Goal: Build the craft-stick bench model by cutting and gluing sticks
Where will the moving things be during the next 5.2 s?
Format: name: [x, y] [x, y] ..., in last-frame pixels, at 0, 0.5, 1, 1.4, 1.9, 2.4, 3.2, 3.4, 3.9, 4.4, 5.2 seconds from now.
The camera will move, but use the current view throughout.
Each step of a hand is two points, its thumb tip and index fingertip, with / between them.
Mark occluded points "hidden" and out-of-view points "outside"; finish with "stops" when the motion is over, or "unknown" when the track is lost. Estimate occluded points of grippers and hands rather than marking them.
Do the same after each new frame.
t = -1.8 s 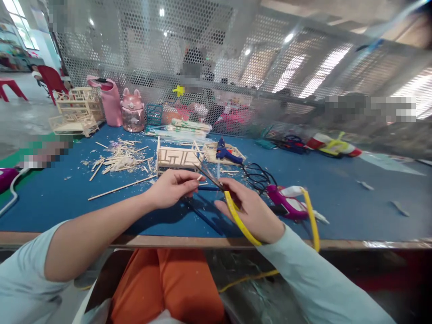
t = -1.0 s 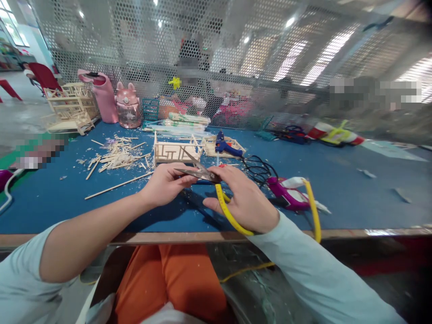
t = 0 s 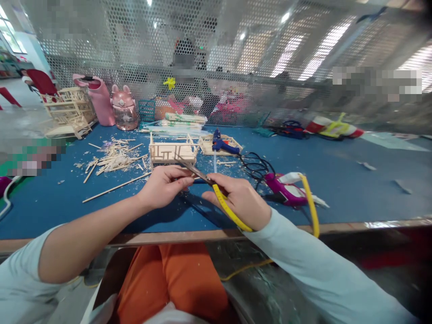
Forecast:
scissors with yellow and red handles: [212, 183] [214, 162] [219, 163] [210, 183] [210, 182] [211, 184] [253, 196] [253, 193] [237, 194] stops
short wooden stick: [194, 178] [194, 176] [197, 177] [191, 167] [190, 172] [191, 173] [193, 175] [197, 178] [197, 177] [188, 154] [197, 147]
left hand: [198, 180]/[194, 185] [197, 181]/[196, 178] [200, 174]/[196, 187] [196, 168]/[195, 174] [196, 172]/[196, 179] [196, 174]/[196, 185] [195, 165]/[184, 171] [197, 178]/[191, 180] [196, 174]/[190, 165] [181, 144]/[191, 115] [193, 155]/[203, 130]
right hand: [200, 193]/[201, 182] [196, 167]/[195, 162] [199, 171]/[203, 159] [200, 205]/[194, 180] [193, 213]/[196, 173] [198, 211]/[195, 176] [248, 209]/[252, 189] [246, 197]/[255, 196] [209, 169]/[206, 173] [194, 150]/[191, 153] [204, 151]/[202, 150]

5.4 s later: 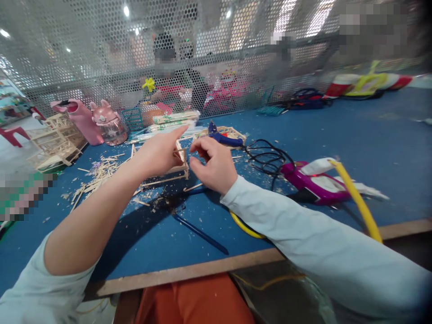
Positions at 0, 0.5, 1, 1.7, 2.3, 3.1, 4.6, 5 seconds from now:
short wooden stick: [182, 151] [179, 156] [176, 160] [178, 157] [179, 157] [180, 153] stops
left hand: [182, 161]/[189, 128] [181, 160]/[185, 127] [181, 161]/[177, 157] [181, 155]/[181, 155] [177, 156]/[180, 127] [179, 153]/[183, 131] stops
right hand: [193, 158]/[188, 154] [183, 160]/[175, 162] [176, 168]/[182, 167] [184, 161]/[181, 163] [181, 160]/[180, 164] [182, 168]/[183, 154] [186, 161]/[184, 163] [189, 161]/[189, 161]

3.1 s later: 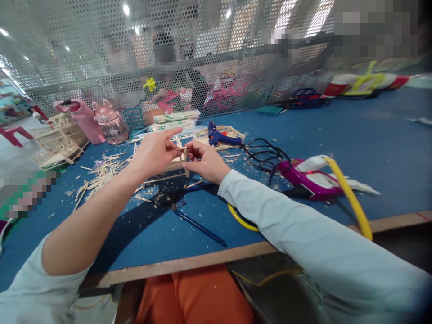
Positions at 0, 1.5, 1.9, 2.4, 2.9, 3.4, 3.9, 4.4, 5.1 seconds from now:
short wooden stick: [181, 151] [178, 154] [179, 151] [178, 153] [177, 151] [179, 150] [178, 152] [175, 152] [131, 154]
left hand: [180, 152]/[183, 130] [180, 153]/[183, 130] [179, 154]/[183, 130] [179, 154]/[183, 130] [180, 154]/[183, 130] [180, 154]/[184, 131] [181, 155]/[183, 143] [183, 156]/[185, 136] [124, 159]/[135, 156]
right hand: [182, 166]/[183, 153] [187, 159]/[184, 161] [189, 159]/[189, 159] [189, 160]/[183, 158] [195, 157]/[198, 153] [186, 164]/[183, 148] [189, 159]/[182, 158] [187, 160]/[178, 158] [220, 144]/[216, 137]

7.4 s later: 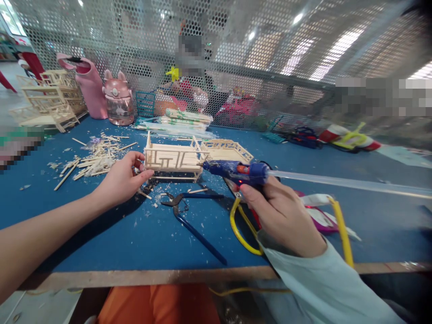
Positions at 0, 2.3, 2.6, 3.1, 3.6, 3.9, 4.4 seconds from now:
short wooden stick: [140, 168] [143, 164] [143, 169] [134, 151] [206, 155] [205, 155] [194, 160]
blue hot glue gun: [240, 172] [248, 155] [265, 138] [230, 153] [236, 153] stops
left hand: [154, 170]/[147, 163] [155, 164]/[150, 177] [156, 169]/[145, 184] [129, 162]/[140, 163] [223, 150]/[240, 131] [190, 113]/[198, 92] [188, 146]/[196, 129]
right hand: [241, 184]/[234, 184] [245, 169]/[236, 165] [257, 151]/[253, 141] [236, 155]/[234, 143] [210, 158]/[203, 159] [206, 157]/[202, 159] [201, 160]/[197, 162]

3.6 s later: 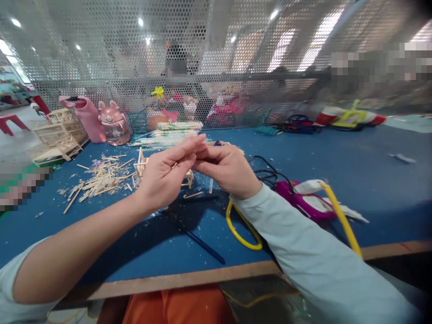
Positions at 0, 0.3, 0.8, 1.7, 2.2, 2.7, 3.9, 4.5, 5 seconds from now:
short wooden stick: [180, 164] [187, 163] [181, 168] [186, 170] [187, 169] [188, 169] [186, 168] [182, 170] [182, 169]
left hand: [196, 157]/[208, 138] [168, 129]/[172, 111] [172, 156]/[178, 141] [184, 166]/[181, 170] [186, 166]/[182, 169] [186, 165]/[183, 166] [179, 160]/[176, 163] [154, 166]/[155, 152] [156, 167]/[153, 149]
right hand: [186, 165]/[183, 166] [190, 164]/[188, 166] [187, 167]/[186, 169] [205, 161]/[202, 159] [196, 168]/[193, 163] [195, 173]/[190, 164] [199, 173]/[191, 159] [186, 170]/[186, 167] [185, 168]/[187, 169]

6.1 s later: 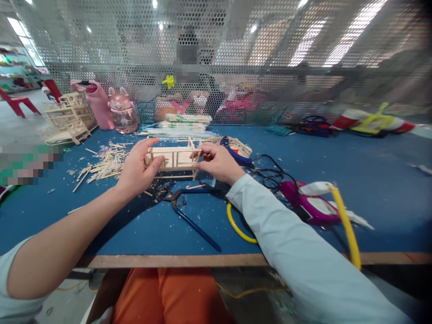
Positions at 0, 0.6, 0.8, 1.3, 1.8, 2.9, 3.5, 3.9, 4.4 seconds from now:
left hand: [161, 156]/[160, 140] [161, 156]/[158, 139] [160, 156]/[156, 137] [162, 156]/[158, 140] [161, 156]/[157, 139] [154, 150]/[155, 155] [152, 148]/[153, 152] [153, 148]/[154, 152] [150, 134]/[152, 139]
right hand: [196, 165]/[191, 160] [199, 164]/[191, 160] [194, 160]/[192, 157] [192, 156]/[200, 161] [198, 159]/[195, 154] [200, 164]/[192, 158] [207, 161]/[198, 132] [208, 162]/[199, 143] [230, 158]/[231, 150]

